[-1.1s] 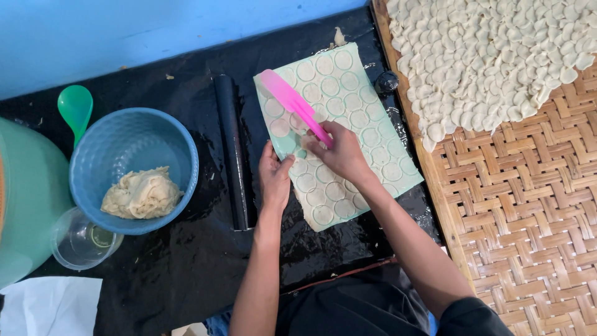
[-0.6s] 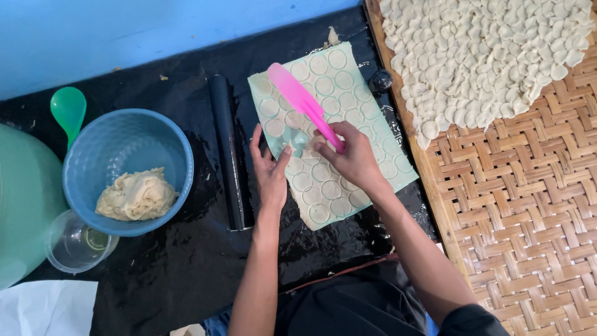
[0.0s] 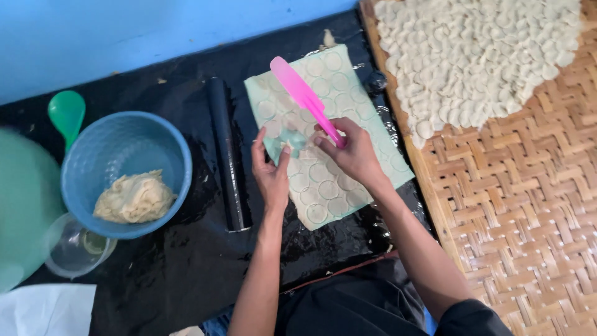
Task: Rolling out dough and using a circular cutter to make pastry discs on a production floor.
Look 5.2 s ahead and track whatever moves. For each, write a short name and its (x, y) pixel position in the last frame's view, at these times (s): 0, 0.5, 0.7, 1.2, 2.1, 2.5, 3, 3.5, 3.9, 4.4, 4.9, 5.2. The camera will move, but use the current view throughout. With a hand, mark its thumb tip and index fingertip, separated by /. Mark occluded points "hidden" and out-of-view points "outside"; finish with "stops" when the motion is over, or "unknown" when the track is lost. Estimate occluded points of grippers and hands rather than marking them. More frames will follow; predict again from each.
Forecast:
pink spatula: (304, 97) (443, 102) (435, 102) (435, 106) (320, 152) (316, 152) (316, 152) (349, 139) (317, 142) (305, 126) (307, 131) (308, 134)
round dough disc: (316, 141) (424, 129) (422, 129) (431, 129) stops
left hand: (289, 149)/(266, 128) (288, 149)/(271, 130) (288, 150)/(271, 132) (289, 150)/(272, 133) (281, 151)/(243, 135) (281, 149)/(245, 137) (273, 145)/(249, 137) (260, 146)/(268, 136) (261, 147)/(272, 135) stops
right hand: (316, 140)/(320, 127) (441, 143)/(447, 131) (437, 137)/(448, 126) (435, 136)/(446, 139) (342, 176)/(339, 159) (338, 173)/(334, 157) (337, 173)/(335, 157) (368, 165)/(372, 159) (339, 169)/(337, 151) (329, 151)/(327, 132) (332, 151)/(331, 137) (331, 154)/(328, 142)

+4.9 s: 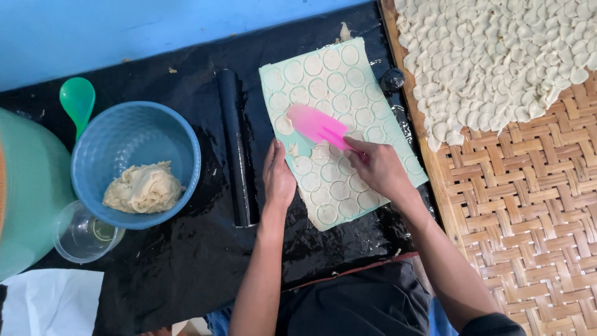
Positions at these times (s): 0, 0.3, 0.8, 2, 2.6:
pink spatula: (324, 129) (324, 132) (335, 137) (546, 153) (574, 184)
green board with cut dough sheet: (342, 133) (342, 133) (342, 133) (343, 117) (431, 145)
round dough disc: (285, 125) (285, 124) (297, 124) (527, 121) (520, 120)
left hand: (276, 141)/(289, 127) (276, 140)/(290, 127) (281, 140)/(290, 127) (281, 140)/(291, 124) (382, 139)/(392, 125)
right hand: (348, 152)/(348, 137) (346, 155)/(344, 142) (362, 163)/(352, 156) (541, 183)/(542, 178) (554, 221)/(563, 211)

